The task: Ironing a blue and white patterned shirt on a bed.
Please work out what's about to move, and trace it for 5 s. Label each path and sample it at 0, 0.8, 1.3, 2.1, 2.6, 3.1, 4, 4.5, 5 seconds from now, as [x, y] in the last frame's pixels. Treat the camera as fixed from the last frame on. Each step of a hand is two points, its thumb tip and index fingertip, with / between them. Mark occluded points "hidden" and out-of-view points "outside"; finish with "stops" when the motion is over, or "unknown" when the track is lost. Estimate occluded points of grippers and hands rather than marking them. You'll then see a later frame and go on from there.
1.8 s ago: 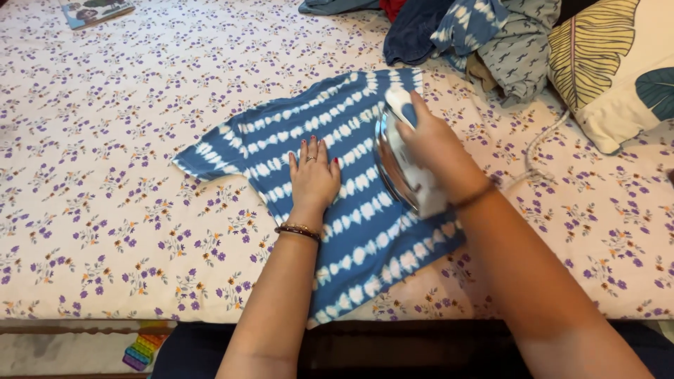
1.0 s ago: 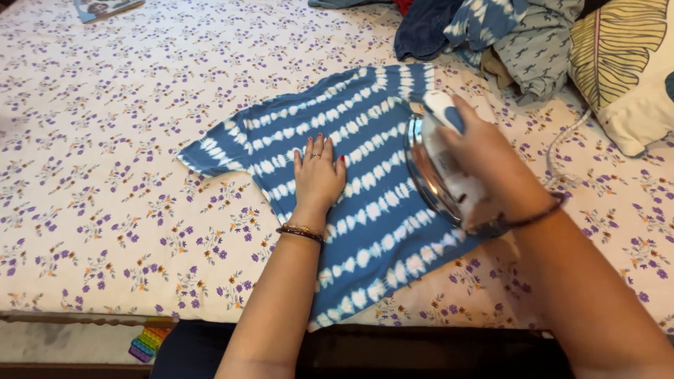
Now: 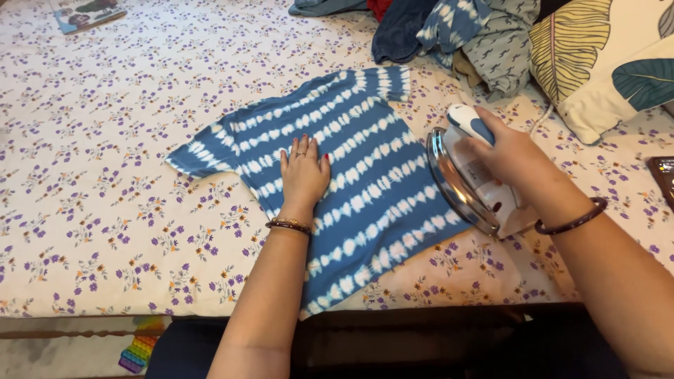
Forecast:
blue and white striped T-shirt: [342, 179] [342, 179] [329, 179] [327, 167] [332, 158] [326, 157] [331, 156] [316, 156] [316, 156]
white and blue electric iron: [476, 177] [486, 124] [485, 124] [485, 124] [485, 124] [485, 124] [485, 124] [491, 124] [396, 140]
left hand: [325, 157]/[312, 138] [306, 151]/[298, 140] [247, 156]/[210, 142] [229, 123]/[209, 103] [264, 126]/[260, 116] [366, 228]/[358, 201] [330, 253]/[320, 242] [400, 223]/[393, 191] [228, 161]/[228, 167]
right hand: [467, 142]/[479, 108] [425, 140]/[419, 107] [372, 112]/[366, 100] [374, 82]/[367, 74] [426, 142]/[412, 134] [425, 189]/[422, 176] [450, 181]/[445, 181] [442, 141]/[460, 132] [393, 112]/[396, 124]

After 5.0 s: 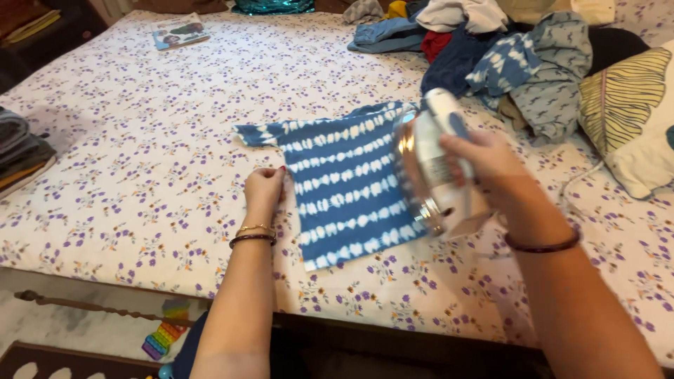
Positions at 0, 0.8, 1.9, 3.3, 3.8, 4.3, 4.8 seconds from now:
white and blue electric iron: [442, 168] [332, 177] [334, 184] [393, 252] [365, 221] [376, 216] [393, 209]
left hand: [279, 168]/[278, 175] [283, 156]/[289, 164] [263, 148]/[280, 149] [271, 151]/[285, 152] [300, 169]/[292, 182] [297, 172]/[291, 180] [338, 184]/[335, 169]
right hand: [444, 140]/[445, 153] [310, 143]/[332, 156] [310, 149]/[336, 166] [390, 242]/[388, 241] [352, 195]/[360, 208] [358, 183]/[377, 198] [375, 175]/[396, 186]

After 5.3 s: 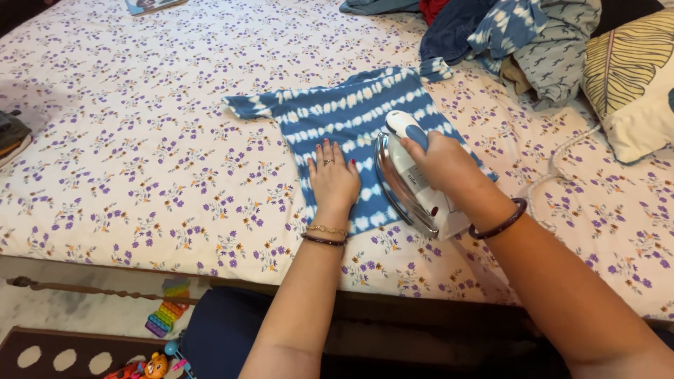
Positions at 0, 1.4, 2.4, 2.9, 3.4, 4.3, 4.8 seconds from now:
blue and white striped T-shirt: [363, 142] [363, 142] [363, 142] [363, 142] [387, 141] [416, 134] [393, 129]
white and blue electric iron: [418, 179] [527, 154] [550, 123] [568, 123] stops
left hand: [351, 162]/[333, 142] [355, 162]/[336, 142] [359, 164]/[340, 142] [389, 157]/[383, 140] [397, 215]/[409, 181] [383, 170]/[378, 151] [395, 227]/[377, 179]
right hand: [402, 140]/[425, 156] [520, 113]/[534, 143] [486, 139]/[505, 132] [490, 145]/[491, 149] [489, 151]/[497, 148] [544, 145]/[538, 131] [525, 120]/[515, 89]

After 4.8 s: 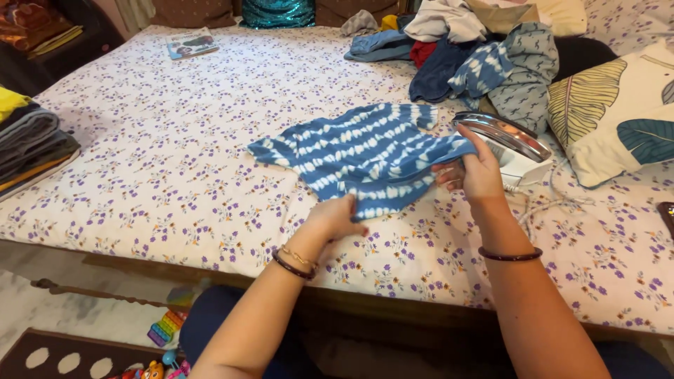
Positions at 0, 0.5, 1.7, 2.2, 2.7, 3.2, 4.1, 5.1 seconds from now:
blue and white striped T-shirt: [363, 158] [397, 90] [342, 117] [343, 122] [342, 116] [344, 169] [347, 166] [352, 167]
left hand: [366, 241]/[354, 201] [286, 21]/[274, 24] [326, 172]/[312, 150] [299, 162]/[302, 155] [293, 152]/[295, 149] [254, 207]/[258, 203] [380, 243]/[389, 229] [371, 245]/[382, 231]
right hand: [466, 150]/[458, 127] outside [378, 173]/[385, 147] [394, 161]/[394, 143] [406, 137]/[411, 131] [416, 237]/[412, 228] [431, 186]/[437, 190] [436, 186]/[447, 199]

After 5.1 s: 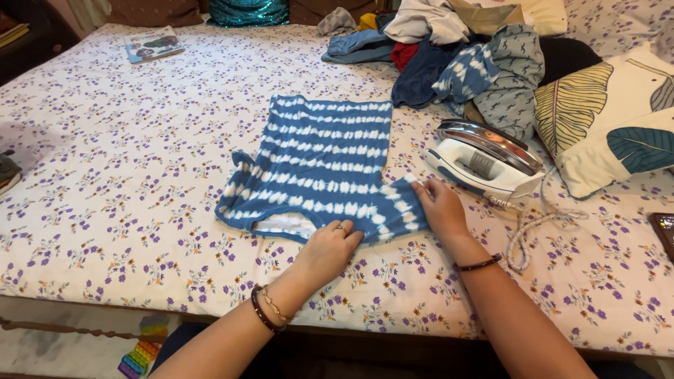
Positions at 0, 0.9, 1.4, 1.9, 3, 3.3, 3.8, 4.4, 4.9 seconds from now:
white and blue electric iron: [484, 162] [484, 162] [485, 161] [446, 170] [383, 219] [388, 219] [400, 209] [425, 212] [443, 206]
left hand: [348, 251]/[359, 236] [368, 221]/[366, 198] [371, 225]/[365, 199] [310, 188]/[328, 179] [292, 183]/[320, 177] [294, 183]/[320, 178] [326, 204]/[318, 186] [330, 211]/[320, 191] [330, 210]/[321, 190]
right hand: [414, 184]/[426, 196] [386, 241]/[392, 199] [447, 181]/[459, 166] [442, 148]/[461, 162] [361, 193]/[390, 202] [366, 190]/[389, 195] [380, 180]/[410, 190] [406, 179]/[433, 193] [426, 172]/[455, 189]

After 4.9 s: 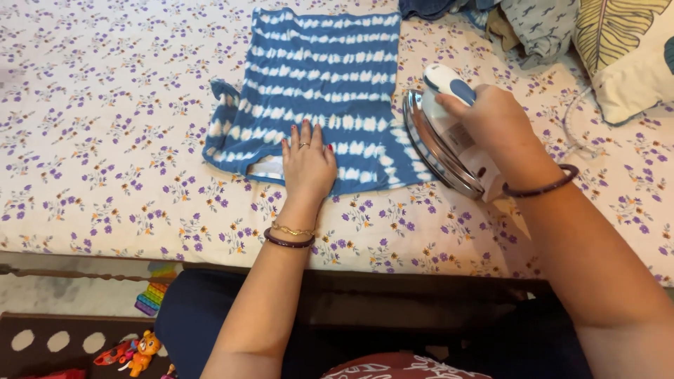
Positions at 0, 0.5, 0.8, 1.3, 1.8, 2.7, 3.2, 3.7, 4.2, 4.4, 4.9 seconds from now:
blue and white striped T-shirt: [319, 99] [319, 99] [319, 99] [308, 92] [304, 96] [302, 105] [310, 104] [305, 101] stops
white and blue electric iron: [453, 137] [484, 132] [352, 139] [309, 118] [320, 131] [312, 138] [264, 121] [233, 112] [218, 117] [215, 128] [207, 127]
left hand: [327, 147]/[315, 125] [257, 129]/[251, 114] [214, 134]/[182, 132] [233, 110]/[219, 116] [191, 98]/[194, 105] [177, 113]/[150, 99] [177, 124]/[162, 133] [164, 127]/[157, 132] [156, 125]/[152, 128] [155, 125]/[152, 128] [149, 122]/[151, 124]
right hand: [439, 97]/[472, 116] [466, 100]/[505, 114] [332, 111]/[359, 117] [288, 92]/[323, 100] [299, 104]/[333, 114] [294, 112]/[328, 123] [252, 111]/[283, 103] [214, 101]/[247, 91] [199, 102]/[237, 96] [201, 119]/[233, 110] [191, 123]/[220, 110]

